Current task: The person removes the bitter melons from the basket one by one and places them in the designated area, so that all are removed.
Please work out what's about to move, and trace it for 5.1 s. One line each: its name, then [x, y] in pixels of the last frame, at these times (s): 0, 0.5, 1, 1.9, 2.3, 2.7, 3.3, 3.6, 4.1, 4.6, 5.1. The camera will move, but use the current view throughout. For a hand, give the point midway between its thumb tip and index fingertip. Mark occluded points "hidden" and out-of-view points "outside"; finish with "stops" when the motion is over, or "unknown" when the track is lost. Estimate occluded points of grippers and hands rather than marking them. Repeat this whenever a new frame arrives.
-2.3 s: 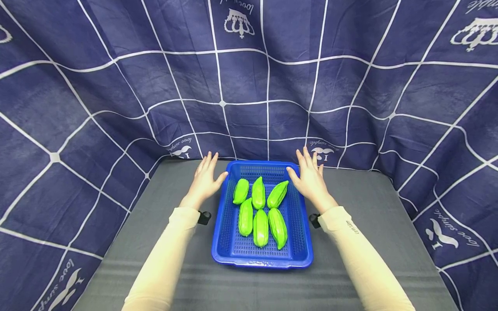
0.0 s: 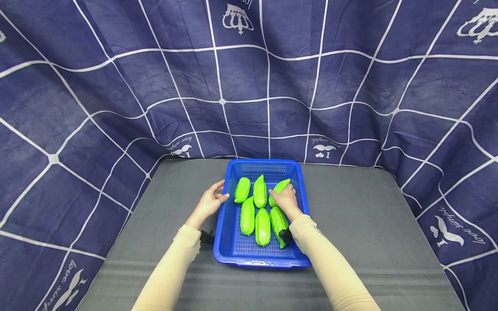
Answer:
green bitter melon: [279, 191] [279, 190] [278, 189] [279, 187] [287, 178] [306, 176] [323, 189] [324, 195] [324, 201] stops
right hand: [279, 189] [277, 191] [278, 192] [281, 188] [289, 179] [308, 177] [326, 191] [327, 197] [327, 203] [326, 204] [329, 201]

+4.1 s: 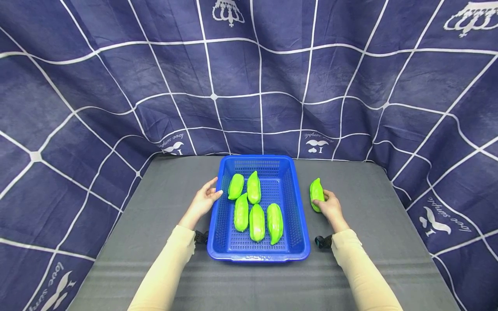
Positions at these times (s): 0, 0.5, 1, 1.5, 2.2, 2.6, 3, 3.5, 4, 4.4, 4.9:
right hand: [320, 198] [320, 199] [322, 196] [322, 176] [281, 164] [262, 171] [256, 177] [253, 186] [250, 191] stops

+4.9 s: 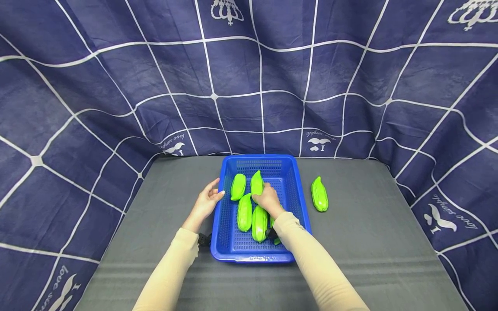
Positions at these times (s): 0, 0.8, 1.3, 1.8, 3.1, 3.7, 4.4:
green bitter melon: [257, 186] [263, 172] [297, 163] [319, 163] [339, 187] [335, 194] [334, 195]
right hand: [256, 191] [264, 175] [300, 169] [322, 171] [345, 194] [341, 201] [342, 200]

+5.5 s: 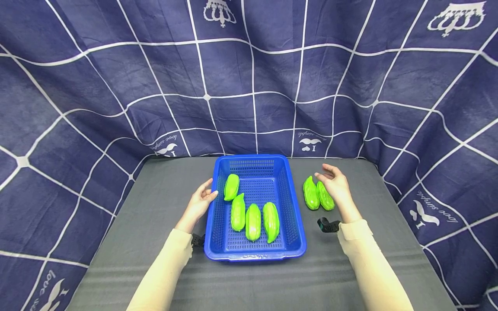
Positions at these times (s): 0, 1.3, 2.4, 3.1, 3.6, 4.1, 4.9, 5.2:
right hand: [321, 170] [274, 165] [242, 177] [231, 180] [228, 181] [228, 185] [229, 189] [230, 190]

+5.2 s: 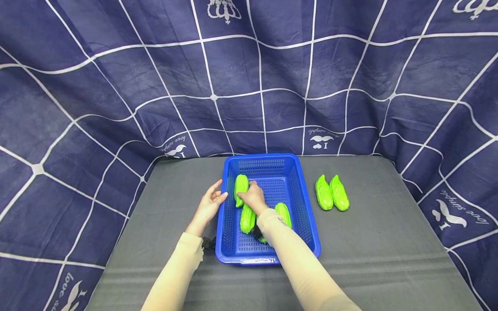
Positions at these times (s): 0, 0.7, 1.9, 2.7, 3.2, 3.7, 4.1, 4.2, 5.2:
green bitter melon: [241, 188] [244, 180] [296, 156] [346, 168] [356, 182] [357, 192] stops
right hand: [240, 191] [244, 182] [298, 158] [352, 171] [362, 185] [363, 195] [361, 196] [361, 196] [356, 181]

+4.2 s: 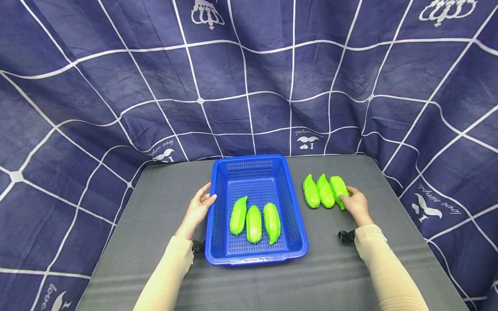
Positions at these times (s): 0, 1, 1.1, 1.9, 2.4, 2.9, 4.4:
right hand: [346, 194] [340, 179] [336, 177] [306, 170] [278, 180] [265, 193] [268, 212]

